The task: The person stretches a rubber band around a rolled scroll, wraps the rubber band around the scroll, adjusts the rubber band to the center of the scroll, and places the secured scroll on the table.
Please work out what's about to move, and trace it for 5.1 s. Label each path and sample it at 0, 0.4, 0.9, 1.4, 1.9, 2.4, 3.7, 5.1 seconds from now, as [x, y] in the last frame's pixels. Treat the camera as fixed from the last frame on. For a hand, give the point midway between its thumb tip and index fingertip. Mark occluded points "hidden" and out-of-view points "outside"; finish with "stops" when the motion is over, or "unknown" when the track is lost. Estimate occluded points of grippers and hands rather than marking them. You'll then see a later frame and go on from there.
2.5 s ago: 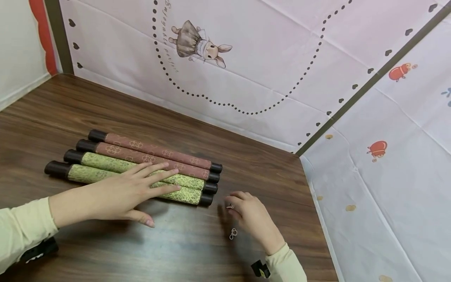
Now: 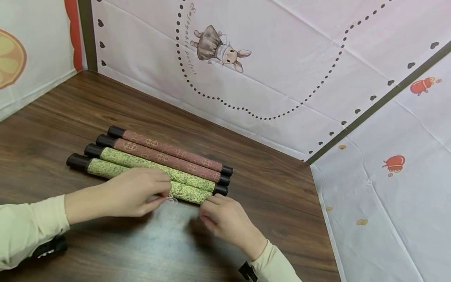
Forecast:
white rubber band: [171, 199] [178, 212] [181, 221] [191, 219] [186, 202] [172, 224] [180, 248] [185, 247]
left hand: [154, 199] [166, 212] [173, 221] [165, 228] [159, 204] [166, 203] [164, 250] [168, 239]
right hand: [192, 214] [171, 208] [177, 215] [189, 210] [190, 205] [169, 243] [180, 232] [175, 244]

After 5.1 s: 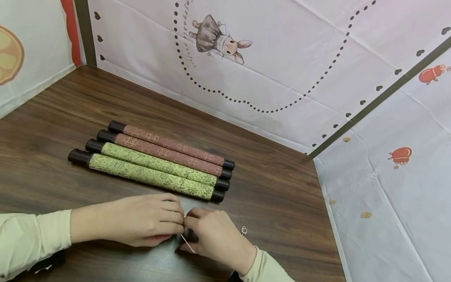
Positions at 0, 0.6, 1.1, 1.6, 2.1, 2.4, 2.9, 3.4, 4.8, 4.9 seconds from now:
green patterned scroll: [153, 172] [153, 172] [151, 175] [147, 179] [140, 180] [146, 181] [147, 187] [147, 190] [148, 208] [147, 207]
white rubber band: [187, 241] [189, 226] [195, 222] [202, 218] [224, 195] [229, 195] [229, 199] [227, 210] [215, 226] [214, 225]
left hand: [169, 234] [162, 181] [156, 178] [148, 181] [142, 178] [147, 178] [148, 182] [148, 182] [146, 194] [147, 193]
right hand: [177, 238] [178, 235] [184, 228] [187, 221] [205, 191] [211, 184] [210, 181] [211, 189] [216, 200] [218, 200]

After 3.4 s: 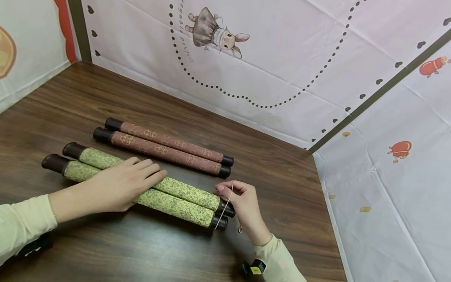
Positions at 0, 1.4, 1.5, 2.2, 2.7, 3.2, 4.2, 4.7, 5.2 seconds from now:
green patterned scroll: [144, 188] [146, 205] [145, 205] [138, 187] [134, 179] [130, 174] [137, 184] [138, 185] [140, 194]
white rubber band: [225, 207] [213, 222] [213, 221] [212, 200] [209, 200] [222, 188] [218, 211] [215, 216] [217, 223]
left hand: [146, 179] [144, 191] [145, 191] [144, 180] [137, 172] [134, 169] [139, 176] [140, 177] [144, 185]
right hand: [210, 186] [214, 196] [217, 197] [194, 192] [193, 194] [213, 179] [217, 188] [206, 205] [210, 196]

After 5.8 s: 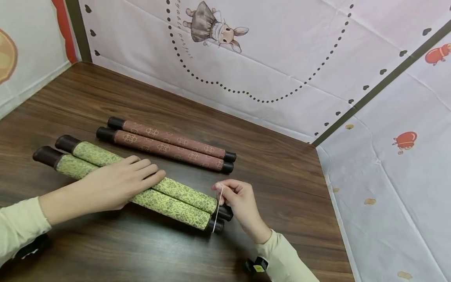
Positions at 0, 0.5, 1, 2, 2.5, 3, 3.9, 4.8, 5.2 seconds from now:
green patterned scroll: [138, 185] [140, 189] [141, 185] [136, 179] [138, 169] [125, 157] [146, 183] [168, 183] [176, 188]
white rubber band: [218, 208] [211, 218] [213, 214] [216, 193] [216, 177] [207, 164] [209, 201] [232, 201] [228, 204]
left hand: [144, 178] [145, 179] [145, 178] [144, 173] [141, 165] [132, 154] [150, 181] [121, 168] [126, 170]
right hand: [205, 186] [193, 201] [207, 192] [208, 191] [201, 198] [189, 215] [194, 200] [216, 199] [205, 197]

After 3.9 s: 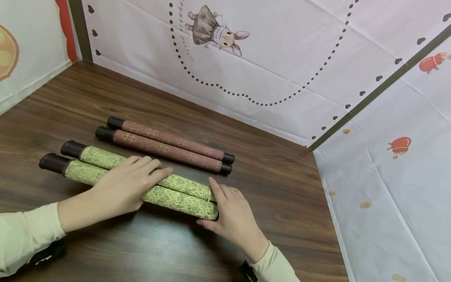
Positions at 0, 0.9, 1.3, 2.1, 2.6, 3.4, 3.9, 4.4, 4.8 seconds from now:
green patterned scroll: [146, 183] [168, 184] [176, 189] [177, 189] [176, 187] [177, 190] [179, 195] stops
white rubber band: [209, 202] [231, 202] [227, 205] [219, 204] [219, 196] [211, 196] [204, 203] [203, 201] [198, 198]
left hand: [150, 181] [121, 168] [126, 170] [128, 170] [126, 170] [128, 173] [131, 177] stops
right hand: [194, 200] [215, 200] [205, 198] [198, 197] [207, 196] [199, 195] [183, 196] [186, 198] [187, 197]

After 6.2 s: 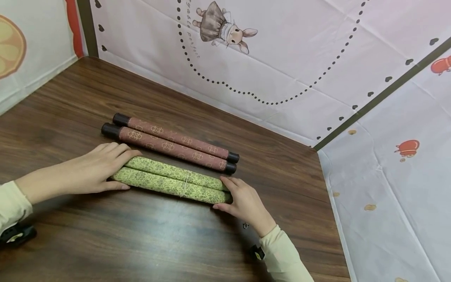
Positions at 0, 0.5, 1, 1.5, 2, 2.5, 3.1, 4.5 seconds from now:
white rubber band: [245, 226] [245, 226] [245, 226] [245, 226] [245, 226] [246, 225] [220, 221] [184, 215]
left hand: [129, 170] [130, 169] [131, 169] [133, 166] [154, 185] [155, 196] [162, 209] [160, 215]
right hand: [209, 190] [209, 189] [208, 189] [217, 187] [239, 215] [236, 222] [213, 216] [176, 214]

